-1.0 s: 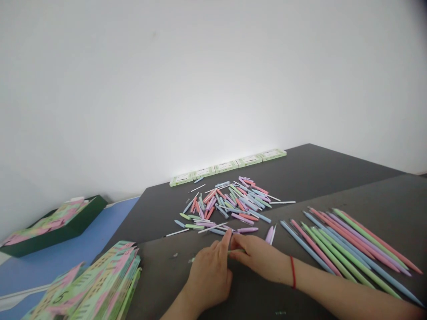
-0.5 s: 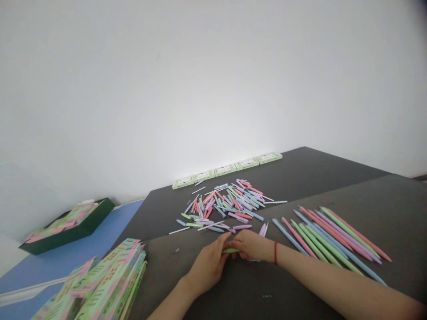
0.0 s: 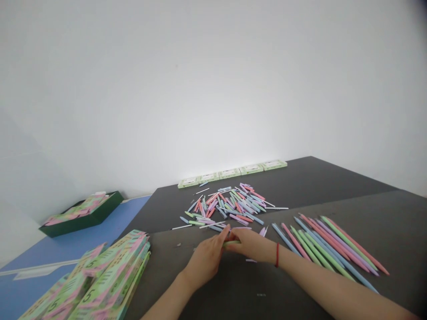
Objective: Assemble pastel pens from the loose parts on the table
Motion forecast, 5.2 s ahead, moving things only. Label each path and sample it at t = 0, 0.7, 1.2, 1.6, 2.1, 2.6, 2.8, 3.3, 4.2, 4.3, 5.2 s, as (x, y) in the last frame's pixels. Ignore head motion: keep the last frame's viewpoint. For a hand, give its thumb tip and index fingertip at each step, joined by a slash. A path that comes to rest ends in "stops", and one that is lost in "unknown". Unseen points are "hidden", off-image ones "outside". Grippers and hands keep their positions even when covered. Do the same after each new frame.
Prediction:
green pen: (230, 244) (222, 233) (221, 232) (220, 234) (219, 234) (212, 252) (212, 251) (214, 247) (292, 238) (292, 237) (301, 238)
small metal spring: (261, 294) (261, 294) (261, 294) (261, 294) (261, 294) (261, 294) (261, 294) (261, 294) (263, 291) (259, 284) (226, 242)
left hand: (220, 251)/(230, 229) (212, 230)/(215, 236) (211, 230)/(210, 238) (208, 228)/(206, 233) (210, 228)/(207, 233) (198, 227)/(197, 245) (197, 226)/(197, 245) (196, 222)/(204, 235) (257, 290)/(259, 292) (251, 282)/(254, 286) (224, 245)/(224, 246)
right hand: (231, 248)/(229, 245) (234, 233)/(236, 236) (233, 232)/(237, 237) (230, 229)/(232, 247) (226, 238)/(229, 248) (217, 257)/(217, 268) (217, 257)/(217, 268) (217, 251)/(217, 264) (280, 251)/(279, 247) (282, 247)/(280, 247) (252, 239)/(252, 241)

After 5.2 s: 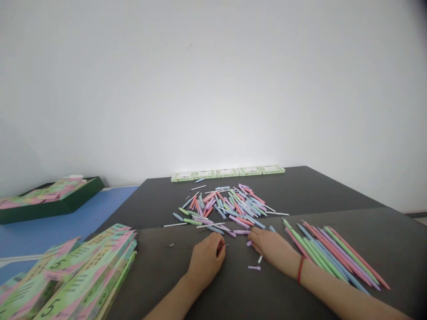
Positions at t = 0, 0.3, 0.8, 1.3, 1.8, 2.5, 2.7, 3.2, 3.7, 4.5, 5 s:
purple pen barrel: hidden (243, 222) (236, 236) (237, 256) (240, 245) (240, 244) (232, 248) (220, 240) (233, 248) (227, 257) hidden
small metal spring: (227, 245) (227, 245) (224, 258) (222, 274) (218, 294) (218, 294) (218, 294) (227, 267) (235, 241) hidden hidden
left hand: (223, 249)/(225, 250) (223, 248)/(225, 251) (226, 248)/(229, 228) (240, 261)/(242, 264) (185, 226)/(189, 225) (221, 243)/(226, 239) (235, 247)/(236, 247) (222, 237)/(224, 234) (237, 253)/(239, 256) (232, 263)/(238, 267) (231, 257)/(234, 264)
right hand: (253, 243)/(251, 245) (243, 226)/(243, 227) (240, 237)/(248, 245) (241, 263)/(234, 249) (249, 235)/(248, 243) (245, 244)/(244, 251) (238, 252)/(232, 260) (221, 294)/(217, 297) (237, 244)/(236, 245) (230, 256)/(229, 257) (231, 252)/(229, 253)

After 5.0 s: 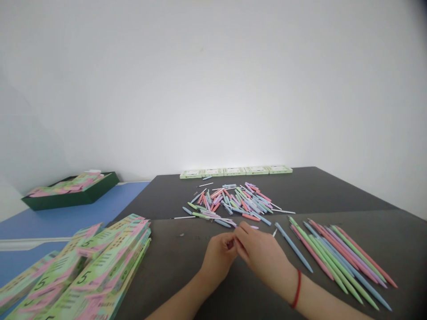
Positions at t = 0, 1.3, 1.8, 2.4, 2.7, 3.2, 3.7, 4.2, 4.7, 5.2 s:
purple pen barrel: hidden hidden (234, 234) (233, 232) (231, 231) (219, 231) (218, 229) (211, 224) (221, 229) (222, 235)
purple pen tip section: hidden hidden hidden hidden hidden hidden hidden (231, 209) (241, 253) (245, 244)
white ink refill: hidden hidden hidden hidden hidden hidden hidden (224, 193) (234, 230) (233, 231)
small purple clicker piece: hidden hidden (242, 228) (232, 224) hidden hidden hidden hidden hidden hidden
left hand: (238, 247)/(241, 254) (232, 239)/(235, 246) (237, 238)/(239, 237) (237, 238)/(239, 241) (235, 233)/(238, 238) (220, 223)/(228, 225) (220, 226)/(228, 235) (219, 221)/(222, 222) (233, 227)/(235, 233) (235, 234)/(237, 237)
right hand: (238, 242)/(237, 243) (229, 237)/(227, 239) (239, 230)/(243, 236) (233, 229)/(227, 226) (236, 226)/(229, 218) (220, 213)/(220, 209) (206, 209)/(207, 203) (230, 208)/(224, 214) (242, 253)/(235, 259) (246, 246)/(242, 254)

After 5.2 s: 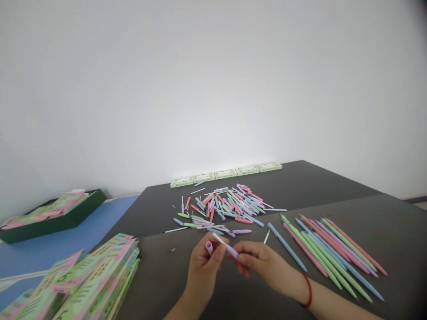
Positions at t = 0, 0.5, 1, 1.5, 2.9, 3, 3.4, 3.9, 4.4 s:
purple pen barrel: (210, 249) (207, 244) (207, 244) (218, 252) (221, 253) (224, 253) (230, 253) (230, 257) (233, 254)
purple pen tip section: (235, 254) (240, 248) (246, 246) (253, 240) (258, 240) (256, 240) (252, 244) (249, 248) (246, 249)
white ink refill: (222, 242) (223, 246) (226, 245) (233, 247) (237, 247) (238, 248) hidden hidden hidden
left hand: (223, 245)/(226, 249) (218, 241)/(224, 245) (219, 242)/(225, 242) (235, 249)/(239, 241) (222, 258)/(230, 246) (225, 259)/(232, 250) (234, 255)/(235, 261) (239, 254)/(237, 265) (232, 258)/(230, 264)
right hand: (235, 257)/(233, 266) (238, 251)/(239, 253) (239, 252)/(236, 246) (246, 238)/(241, 244) (244, 245)/(241, 249) (240, 244)/(239, 251) (240, 245)/(232, 249) (236, 250)/(231, 255) (246, 252)/(245, 254)

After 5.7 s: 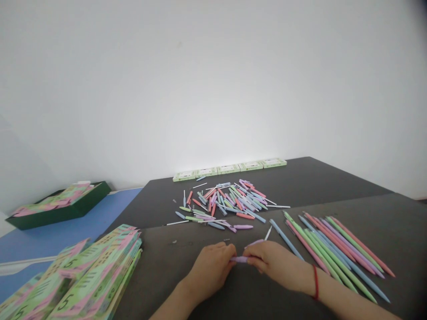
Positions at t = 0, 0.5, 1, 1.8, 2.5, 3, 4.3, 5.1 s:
purple pen barrel: (234, 260) (250, 268) (240, 268) (240, 265) (227, 254) (208, 243) (204, 240) (200, 234)
purple pen tip section: (246, 260) (260, 272) (254, 269) (257, 267) (260, 261) (260, 260) (261, 256) (258, 262)
white ink refill: hidden hidden hidden hidden (248, 258) (249, 256) (248, 249) (249, 254)
left hand: (232, 262)/(234, 263) (249, 275)/(249, 276) (243, 271)/(244, 267) (241, 266)/(243, 267) (228, 256)/(228, 256) (207, 240)/(210, 245) (203, 240)/(208, 243) (245, 253)/(249, 257)
right hand: (248, 260)/(251, 272) (259, 276)/(254, 280) (258, 272)/(258, 276) (258, 269)/(261, 273) (261, 263)/(258, 268) (262, 261)/(259, 267) (261, 259)/(254, 259) (258, 262)/(252, 264)

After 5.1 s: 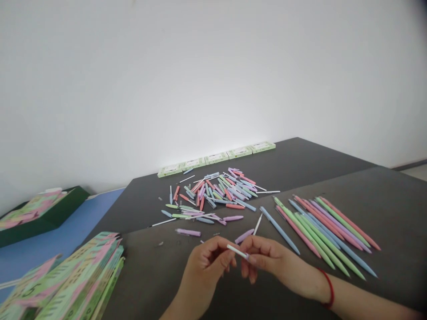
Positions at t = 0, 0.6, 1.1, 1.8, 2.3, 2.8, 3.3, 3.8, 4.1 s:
purple pen tip section: (248, 258) (260, 261) (285, 281) (254, 255) (230, 221) (238, 217) stops
white ink refill: (238, 252) (231, 260) (220, 287) (203, 241) (200, 237) (194, 233) (242, 230) (243, 224) (244, 227)
left hand: (233, 251)/(238, 255) (221, 264)/(229, 266) (222, 296)/(232, 291) (206, 234)/(216, 244) (198, 226)/(207, 235) (188, 220)/(199, 224) (231, 285)/(227, 272) (220, 248)/(222, 247) (216, 236)/(220, 234)
right hand: (247, 260)/(241, 262) (259, 264)/(247, 243) (283, 282)/(276, 234) (248, 256)/(243, 252) (243, 242)/(237, 242) (236, 247)/(234, 248) (233, 240)/(238, 254) (235, 230)/(236, 241) (235, 229)/(234, 240)

